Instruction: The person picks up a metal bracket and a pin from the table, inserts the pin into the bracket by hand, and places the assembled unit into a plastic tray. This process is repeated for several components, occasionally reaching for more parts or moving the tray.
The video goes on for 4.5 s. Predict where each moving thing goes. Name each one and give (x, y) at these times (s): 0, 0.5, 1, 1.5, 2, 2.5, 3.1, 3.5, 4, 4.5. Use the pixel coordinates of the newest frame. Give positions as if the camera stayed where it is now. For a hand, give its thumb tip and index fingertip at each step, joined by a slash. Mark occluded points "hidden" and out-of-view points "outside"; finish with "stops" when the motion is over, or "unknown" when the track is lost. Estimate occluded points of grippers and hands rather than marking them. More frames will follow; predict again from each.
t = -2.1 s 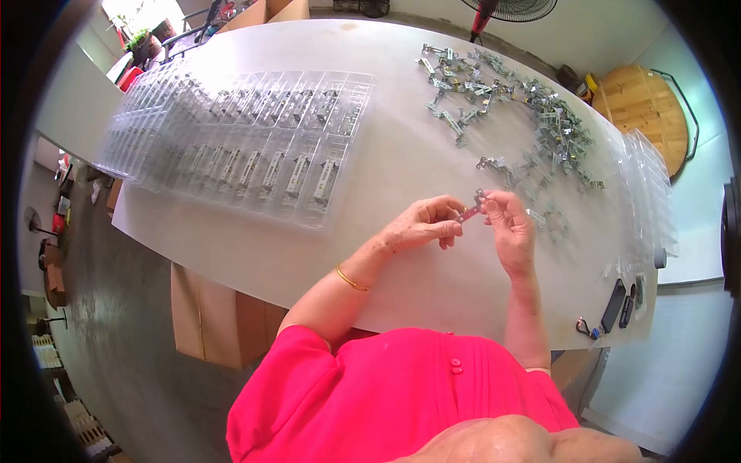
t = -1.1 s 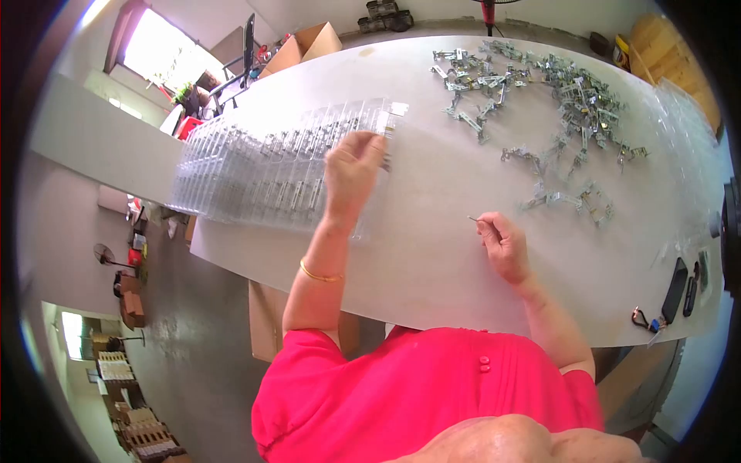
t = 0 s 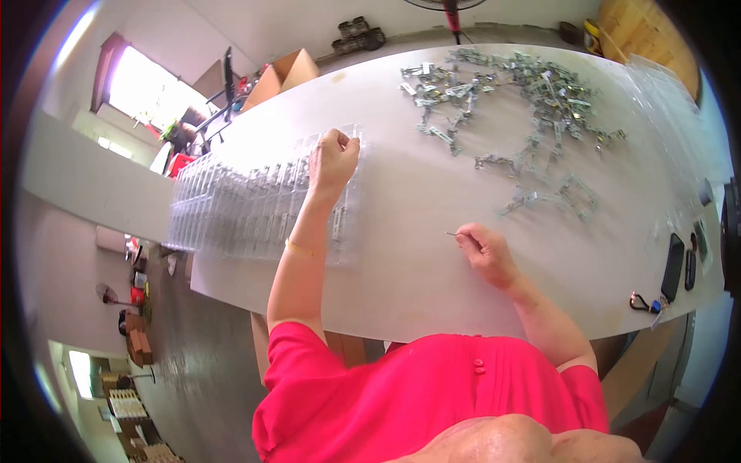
metal bracket: (353, 154) (392, 162) (392, 162) (392, 162) (392, 162) (392, 162) (392, 162) (392, 162) (392, 162) hidden
left hand: (354, 144)/(345, 153) (238, 400)/(318, 398) outside/(332, 431) outside/(337, 444) (393, 455)/(382, 438) outside/(366, 460) outside/(368, 458) outside/(367, 446) outside/(369, 456) (300, 407)/(346, 393)

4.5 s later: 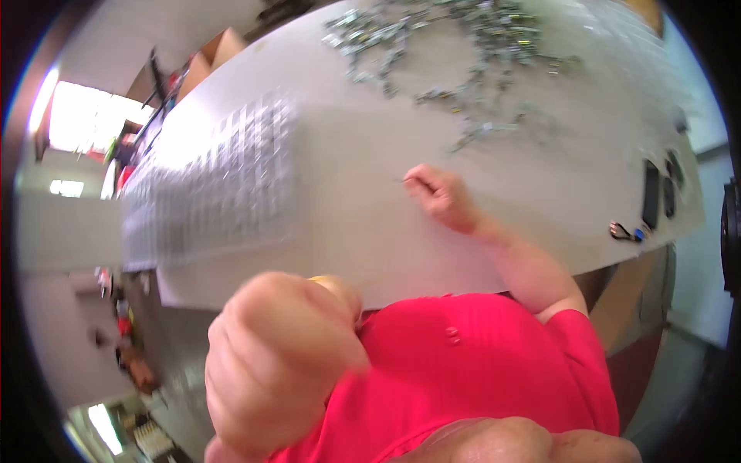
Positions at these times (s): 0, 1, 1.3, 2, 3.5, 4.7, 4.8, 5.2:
clear plastic compartment tray: (625, 56) (625, 56) (625, 56) (633, 50) (273, 84) (264, 148) (264, 149) (266, 156)
left hand: (230, 445)/(287, 412) (439, 138)/(453, 144) (487, 184)/(491, 192) (486, 198)/(487, 202) (495, 199)/(501, 197) (496, 197)/(501, 193) stops
right hand: (411, 186)/(412, 184) (475, 155)/(468, 159) (603, 49)/(603, 51) (655, 70)/(656, 67) (246, 190)/(234, 183) (233, 253)/(223, 244) (230, 254)/(220, 245) (235, 257)/(225, 249)

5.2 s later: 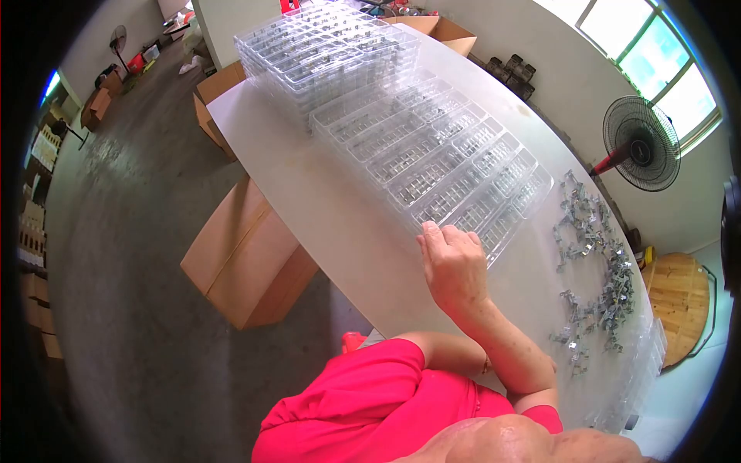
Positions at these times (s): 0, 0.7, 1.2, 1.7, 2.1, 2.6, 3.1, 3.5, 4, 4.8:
clear plastic compartment tray: (435, 166) (441, 160) (438, 166) (440, 165) (462, 169) (476, 178) (472, 175) (469, 171) (444, 159) (459, 166)
left hand: (538, 377)/(541, 378) (542, 383)/(545, 384) (538, 384)/(541, 381) (540, 383)/(538, 380) (546, 385)/(539, 383) (551, 375)/(543, 379) (557, 370)/(546, 375) (552, 374)/(544, 377) (550, 377)/(544, 378) (555, 364)/(553, 365)
right hand: (424, 240)/(428, 224) (432, 251)/(442, 221) (437, 260)/(445, 256) (438, 259)/(447, 259) (437, 266)/(449, 248) (452, 265)/(449, 251) (448, 259)/(445, 247) (444, 263)/(446, 247) (451, 261)/(442, 242) (531, 303)/(543, 287)

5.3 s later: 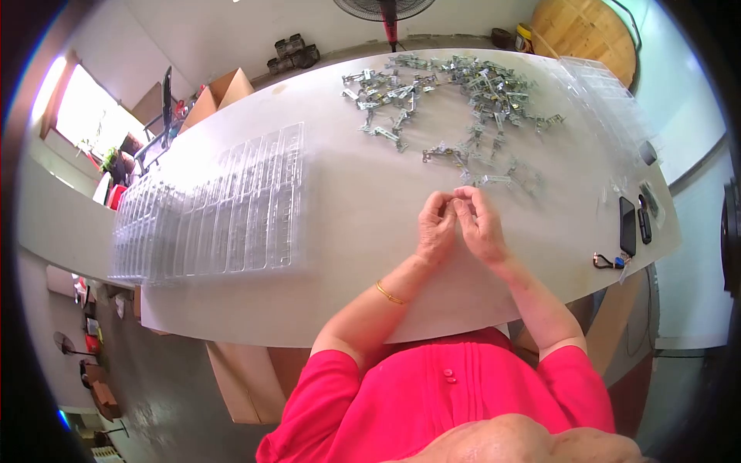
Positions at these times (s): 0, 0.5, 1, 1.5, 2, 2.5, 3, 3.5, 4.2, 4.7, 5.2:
thin metal pin: hidden (459, 208) (462, 218) (459, 220) (461, 221) (458, 225) stops
pile of metal brackets: (457, 93) (457, 93) (457, 93) (459, 90) (470, 96) (480, 104) (461, 115) (459, 115) (478, 106) (476, 109) (482, 118)
left hand: (455, 202)/(456, 201) (452, 196)/(453, 194) (407, 85)/(391, 80) (415, 92)/(390, 86) (452, 116)/(439, 113) (463, 96)/(452, 92) (428, 60)/(422, 57) (439, 76)/(427, 75) (495, 89)/(480, 75) (500, 101)/(488, 82) (515, 99)/(502, 85)
right hand: (460, 202)/(460, 192) (463, 217)/(459, 214) (470, 226)/(469, 224) (468, 227)/(466, 221) (469, 228)/(468, 222) (464, 231)/(464, 225) (466, 231)/(467, 224) (467, 231)/(468, 223) (465, 233)/(467, 227) stops

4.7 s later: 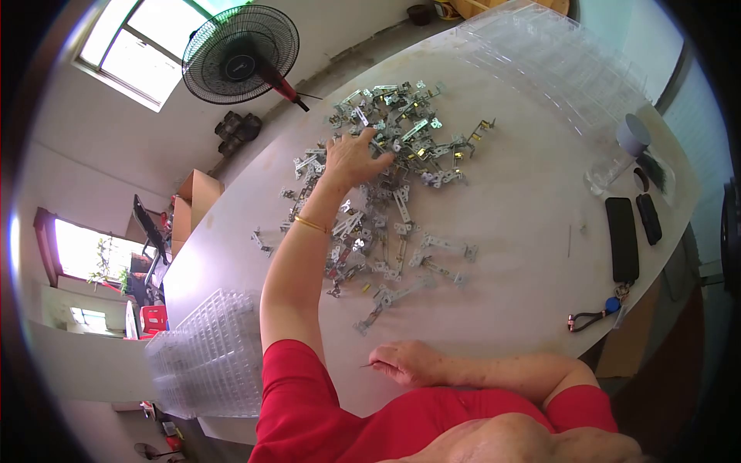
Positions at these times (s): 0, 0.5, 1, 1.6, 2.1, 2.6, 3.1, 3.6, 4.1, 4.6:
thin metal pin: (366, 366) (368, 365) (367, 366) (366, 366) (368, 366) (369, 366) (370, 367) (392, 310) (396, 312) (340, 315)
pile of metal brackets: (373, 176) (380, 192) (396, 193) (392, 195) (399, 196) (397, 197) (376, 192) stops
metal bracket: (373, 315) (373, 315) (373, 315) (373, 315) (373, 315) (373, 315) (373, 315) (373, 315) (372, 354) (334, 345)
metal bracket: hidden hidden hidden hidden hidden hidden hidden hidden (390, 330) (346, 331)
left hand: (391, 158)/(372, 133) (399, 156)/(384, 136) (387, 116)/(365, 101) (378, 119)/(363, 110) (383, 99)/(357, 89) (382, 110)/(368, 102) (320, 199)/(313, 198) (351, 332)/(339, 324) (357, 361)/(361, 361) (320, 347)/(324, 353)
right hand: (377, 368)/(376, 363) (378, 369)/(378, 363) (377, 369)/(375, 362) (378, 369)/(377, 362) (378, 370)/(376, 362) (379, 372)/(376, 363) (381, 369)/(380, 365) (395, 320)/(395, 317) (399, 323)/(400, 320) (343, 321)/(347, 315)

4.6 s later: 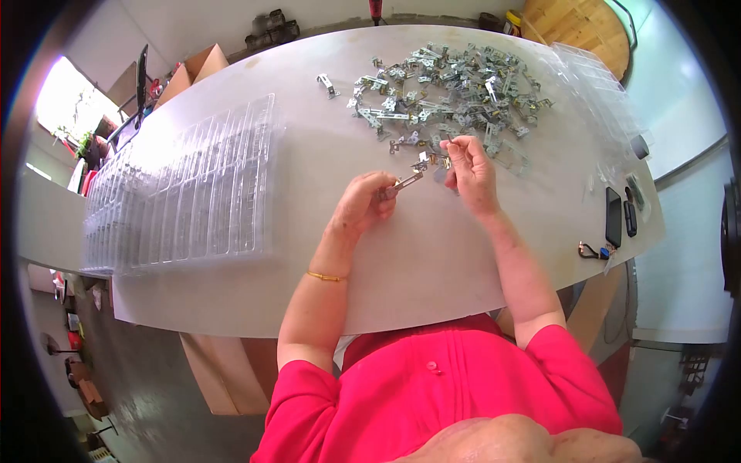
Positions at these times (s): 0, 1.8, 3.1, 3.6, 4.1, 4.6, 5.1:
thin metal pin: (446, 142) (445, 165) (472, 143) (445, 157) (436, 166) (430, 171) (426, 172)
metal bracket: (404, 183) (421, 197) (412, 179) (430, 187) (422, 195) (406, 178) (403, 176)
metal bracket: (440, 162) (449, 185) (466, 166) (497, 165) stops
left hand: (392, 176)/(393, 185) (412, 192)/(411, 194) (405, 183)/(408, 181) (422, 197)/(423, 189) (419, 183)/(431, 188) (406, 174)/(409, 176) (400, 175)/(401, 170)
right hand: (449, 147)/(449, 147) (452, 170)/(455, 165) (475, 150)/(477, 147) (451, 166)/(450, 163) (444, 173)/(443, 169) (438, 178)/(442, 176) (434, 180)/(439, 178)

